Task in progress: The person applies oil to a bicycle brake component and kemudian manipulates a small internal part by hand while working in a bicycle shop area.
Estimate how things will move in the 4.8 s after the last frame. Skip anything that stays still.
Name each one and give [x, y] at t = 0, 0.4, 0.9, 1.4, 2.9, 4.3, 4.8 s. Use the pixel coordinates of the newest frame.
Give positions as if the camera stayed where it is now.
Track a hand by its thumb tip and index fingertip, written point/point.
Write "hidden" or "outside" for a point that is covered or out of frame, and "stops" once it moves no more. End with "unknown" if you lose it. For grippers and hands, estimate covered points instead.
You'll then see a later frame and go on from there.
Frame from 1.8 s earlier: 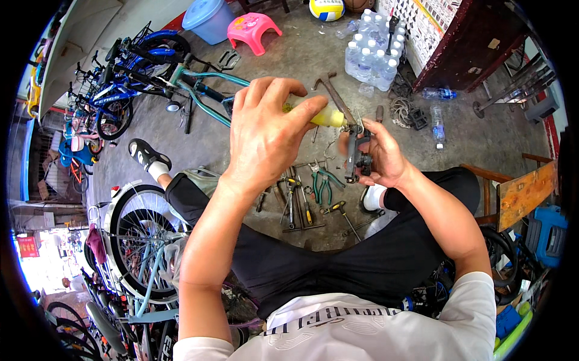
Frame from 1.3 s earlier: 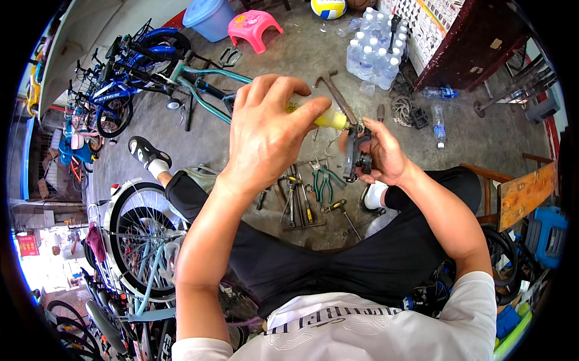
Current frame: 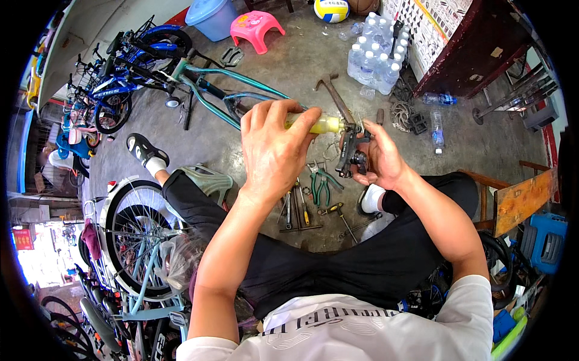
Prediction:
small yellow oil bottle: [317, 124] [315, 129] [315, 131] [321, 132] [317, 133] [314, 138] [317, 140]
black metal disc brake caliper: [351, 149] [346, 148] [348, 123] [348, 120] [358, 103] [352, 113] [362, 107]
left hand: [311, 134]/[318, 111] [309, 138]/[315, 115] [314, 145]/[309, 118] [318, 145]/[318, 118] [314, 144]/[314, 120] [318, 148]/[309, 128] [318, 152]/[307, 128]
right hand: [370, 117]/[343, 149] [368, 119]/[341, 144] [365, 125]/[347, 121] [351, 135]/[354, 118] [350, 127]/[373, 103] [352, 132]/[368, 92] [360, 133]/[376, 99]

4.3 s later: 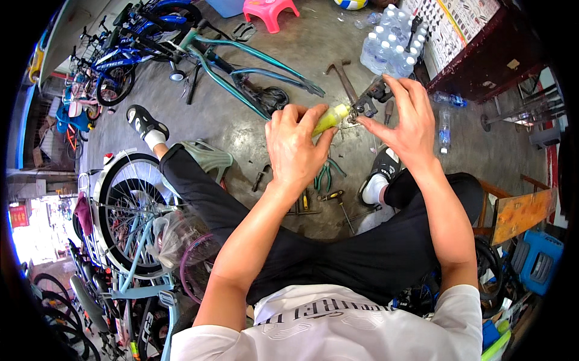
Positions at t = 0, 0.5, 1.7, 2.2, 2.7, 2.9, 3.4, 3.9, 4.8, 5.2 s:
small yellow oil bottle: [327, 120] [332, 121] [342, 127] [339, 129] [343, 124] [326, 136] [327, 132] [333, 132] [344, 135] [336, 136]
black metal disc brake caliper: [370, 98] [382, 93] [382, 110] [377, 110] [373, 112] [375, 104] [371, 103] [365, 121] [410, 136] [407, 138]
left hand: [330, 131]/[324, 108] [331, 134]/[324, 108] [331, 144]/[330, 119] [324, 147]/[327, 123] [328, 142]/[328, 120] [321, 149]/[316, 122] [334, 139]/[322, 119] [339, 140]/[326, 120] [332, 149]/[342, 119] [325, 149]/[337, 121]
right hand: [368, 118]/[390, 79] [376, 120]/[399, 87] [383, 120]/[389, 121] [378, 123]/[388, 123] [377, 122]/[381, 120] [371, 128]/[391, 99] [387, 130]/[383, 91] [375, 148]/[376, 100] [446, 116]/[393, 122] [443, 122]/[390, 124]

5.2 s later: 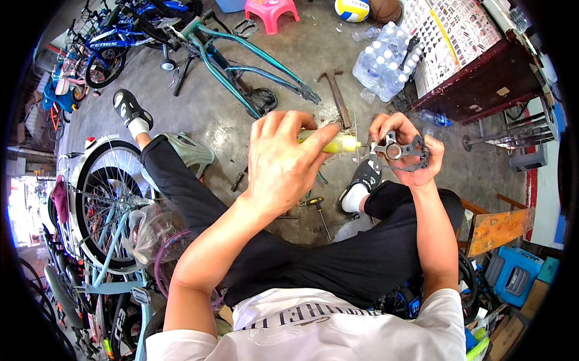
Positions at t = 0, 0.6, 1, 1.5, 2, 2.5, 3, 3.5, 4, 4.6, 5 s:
small yellow oil bottle: [333, 143] [340, 142] [340, 142] [327, 142] [337, 144] [335, 145] [338, 143] [341, 141] [345, 137] stops
black metal disc brake caliper: [400, 151] [393, 157] [387, 158] [386, 157] [394, 155] [391, 153] [390, 154] [395, 150] stops
right hand: [435, 140]/[384, 136] [428, 146]/[376, 140] [417, 148]/[371, 140] [418, 148]/[371, 138] [428, 143]/[378, 137] [427, 143]/[377, 135] [424, 143]/[374, 134] [430, 138]/[379, 132] stops

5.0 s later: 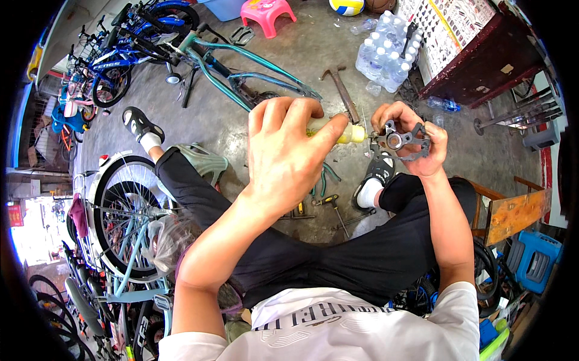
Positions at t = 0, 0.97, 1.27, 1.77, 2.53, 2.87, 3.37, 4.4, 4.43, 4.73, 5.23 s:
small yellow oil bottle: [344, 134] [324, 128] [326, 124] [321, 114] [322, 117] [329, 122] [330, 124] [331, 127] [331, 127] [338, 120] [339, 115]
black metal disc brake caliper: [400, 141] [375, 147] [371, 148] [374, 146] [396, 120] [395, 121] [395, 120] [395, 114] [396, 114] [392, 114] [381, 118]
left hand: [320, 144]/[341, 121] [309, 141]/[323, 115] [310, 137]/[325, 110] [306, 126]/[321, 100] [313, 131]/[322, 104] [318, 136]/[328, 108] [321, 135]/[330, 109] [325, 140]/[327, 113] [326, 140]/[328, 113] [333, 134]/[336, 106] [334, 126]/[338, 102]
right hand: [436, 125]/[383, 124] [378, 181]/[389, 126] [375, 177]/[382, 131] [386, 176]/[387, 118] [432, 112]/[386, 90] [432, 104]/[383, 91] [429, 100]/[383, 91] [422, 94]/[380, 91] [423, 95]/[380, 90] [419, 93]/[380, 92] [407, 92]/[370, 101]

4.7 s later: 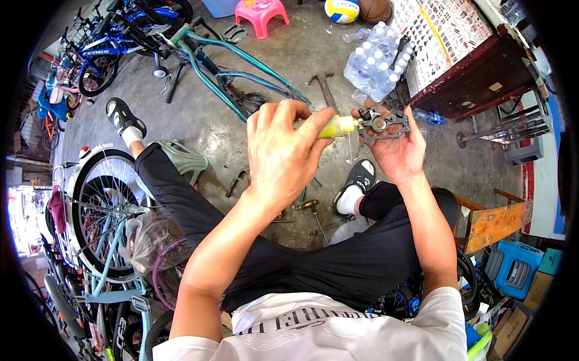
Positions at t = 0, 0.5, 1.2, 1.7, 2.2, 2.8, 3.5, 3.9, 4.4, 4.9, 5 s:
small yellow oil bottle: [330, 127] [330, 122] [336, 127] [329, 127] [333, 130] [327, 138] [306, 151] [299, 191] [300, 192] stops
black metal disc brake caliper: [382, 125] [370, 127] [372, 129] [370, 129] [378, 124] [379, 123] [389, 120] [365, 118] [348, 119] [356, 127] [358, 128]
left hand: [324, 140]/[329, 113] [324, 132]/[331, 108] [328, 138]/[334, 115] [325, 139]/[329, 116] [327, 144]/[332, 118] [323, 152]/[327, 126] [308, 163]/[304, 142] [303, 198]/[300, 182] [304, 200]/[300, 183] stops
right hand: [410, 106]/[372, 102] [398, 104]/[361, 110] [395, 106]/[373, 126] [394, 106]/[367, 126] [396, 106]/[370, 120] [400, 105]/[368, 111] [407, 99]/[374, 102] [357, 135]/[374, 95] [347, 141]/[361, 102] [366, 152]/[371, 98] [373, 155]/[372, 98]

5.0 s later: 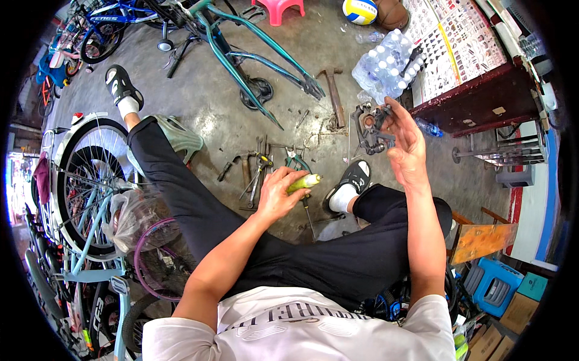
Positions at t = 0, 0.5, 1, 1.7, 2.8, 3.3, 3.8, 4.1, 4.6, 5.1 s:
small yellow oil bottle: [303, 183] [300, 176] [307, 141] [301, 159] [266, 180] [278, 144] [286, 122] stops
black metal disc brake caliper: [373, 127] [370, 123] [367, 131] [410, 108] [437, 49] [413, 106] [364, 142] [363, 147] [353, 162] [333, 166]
left hand: [306, 192]/[304, 173] [308, 184]/[304, 164] [316, 155]/[306, 130] [307, 169]/[300, 146] [268, 188]/[262, 175] [280, 154]/[275, 146] [284, 129]/[278, 120] [280, 140]/[268, 126] [320, 159]/[316, 154] [316, 160]/[313, 153]
right hand: [386, 155]/[388, 100] [373, 154]/[393, 110] [370, 164]/[391, 125] [405, 123]/[427, 97] [447, 69]/[441, 52] [414, 118]/[419, 106] [362, 151]/[370, 142] [360, 155]/[372, 146] [347, 169]/[362, 158] [329, 176]/[340, 159]

